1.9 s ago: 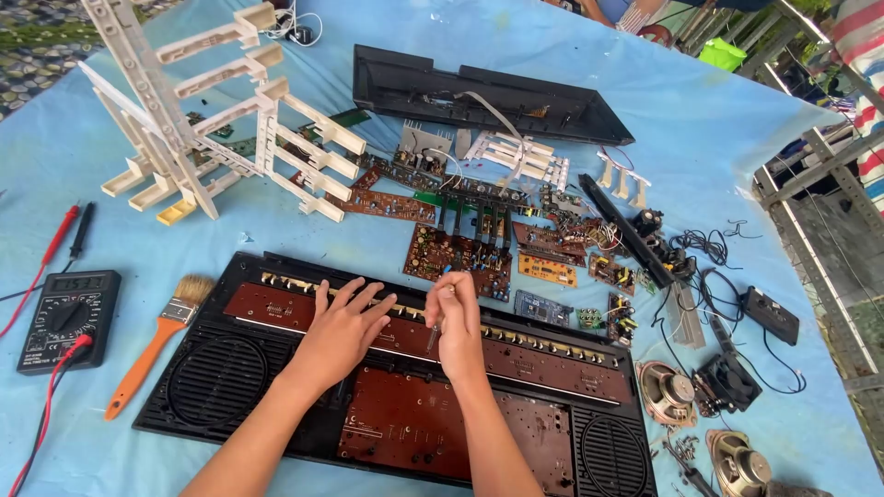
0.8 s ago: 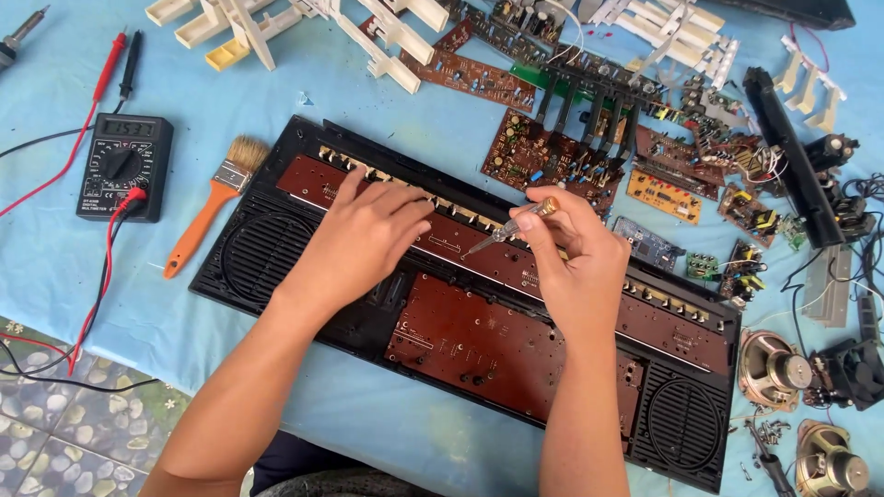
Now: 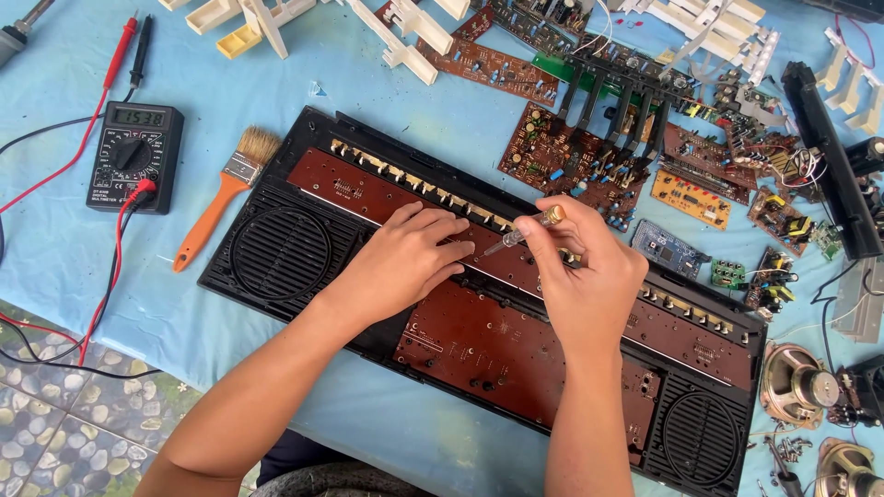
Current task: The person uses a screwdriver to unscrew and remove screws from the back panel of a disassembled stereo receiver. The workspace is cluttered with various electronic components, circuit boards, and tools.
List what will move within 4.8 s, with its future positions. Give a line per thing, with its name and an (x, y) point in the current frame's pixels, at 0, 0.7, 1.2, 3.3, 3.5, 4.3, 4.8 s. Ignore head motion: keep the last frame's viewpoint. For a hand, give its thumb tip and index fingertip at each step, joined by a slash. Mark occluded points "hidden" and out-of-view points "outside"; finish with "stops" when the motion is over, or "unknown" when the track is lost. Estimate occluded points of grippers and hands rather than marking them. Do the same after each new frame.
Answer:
small clear-handled screwdriver with brass cap: (519, 235) (507, 240) (520, 251) outside outside (568, 265) (503, 215)
left hand: (459, 267)/(465, 252) (462, 267)/(465, 253) (474, 269)/(483, 244) unknown
right hand: (532, 218)/(542, 201) (500, 228)/(522, 218) (504, 236)/(519, 249) outside outside (578, 223)/(563, 209) (516, 197)/(524, 191)

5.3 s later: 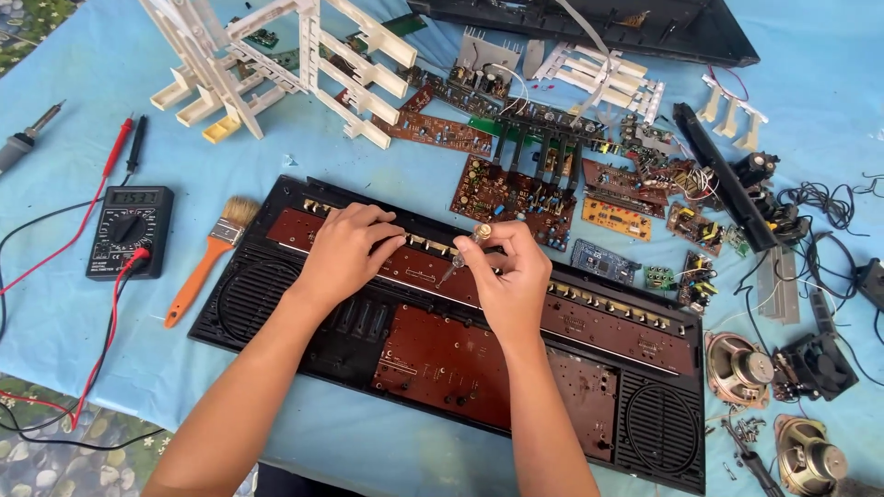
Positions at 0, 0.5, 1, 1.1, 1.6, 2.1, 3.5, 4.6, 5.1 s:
small clear-handled screwdriver with brass cap: (461, 258) (456, 259) (450, 260) stops
right hand: (465, 238)/(478, 237) (459, 247)/(464, 236) (455, 252)/(443, 238) (455, 251)/(443, 238) (451, 252)/(440, 243) (441, 257)/(431, 251) (453, 249)/(446, 240) (448, 254)/(439, 224) (447, 257)/(456, 239)

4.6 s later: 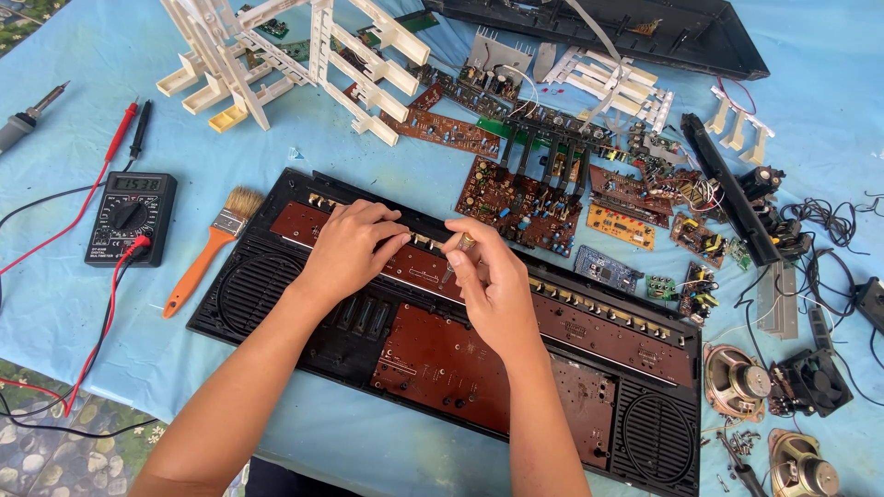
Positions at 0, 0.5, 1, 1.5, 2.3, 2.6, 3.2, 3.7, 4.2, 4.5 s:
right hand: (457, 253)/(449, 223) (455, 256)/(465, 238) (452, 256)/(460, 236) (460, 256)/(447, 229) (458, 259)/(447, 238) (460, 260)/(443, 240) (443, 268)/(452, 259) (445, 259)/(453, 253) (454, 255)/(454, 247) (453, 257)/(457, 251)

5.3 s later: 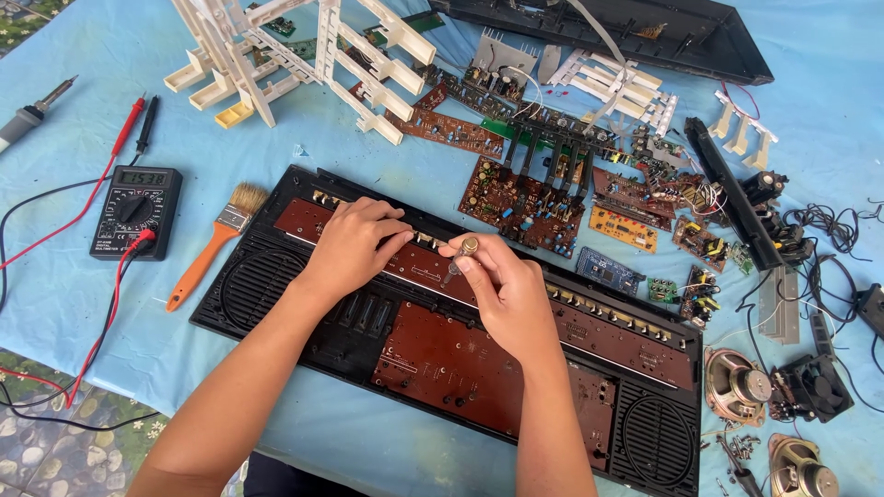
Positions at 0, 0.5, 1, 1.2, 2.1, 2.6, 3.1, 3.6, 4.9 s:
right hand: (464, 258)/(449, 243) (461, 259)/(450, 243) (455, 258)/(447, 244) (454, 263)/(438, 254) (443, 271)/(429, 261) (450, 270)/(439, 259) (455, 266)/(444, 254) (449, 265)/(440, 255) (440, 277)/(435, 272)

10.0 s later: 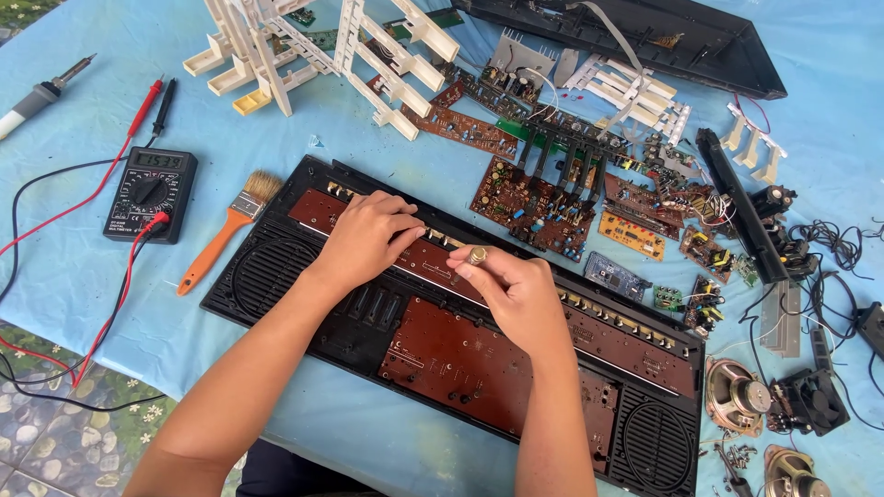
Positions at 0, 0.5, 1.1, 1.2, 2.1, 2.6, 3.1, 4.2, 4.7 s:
right hand: (463, 261)/(452, 255) (450, 269)/(439, 265) (475, 257)/(465, 253) (473, 257)/(460, 258) (473, 242)/(471, 217) (473, 249)/(468, 226) (474, 246)/(476, 226) (481, 251)/(486, 230) (477, 241)/(491, 213)

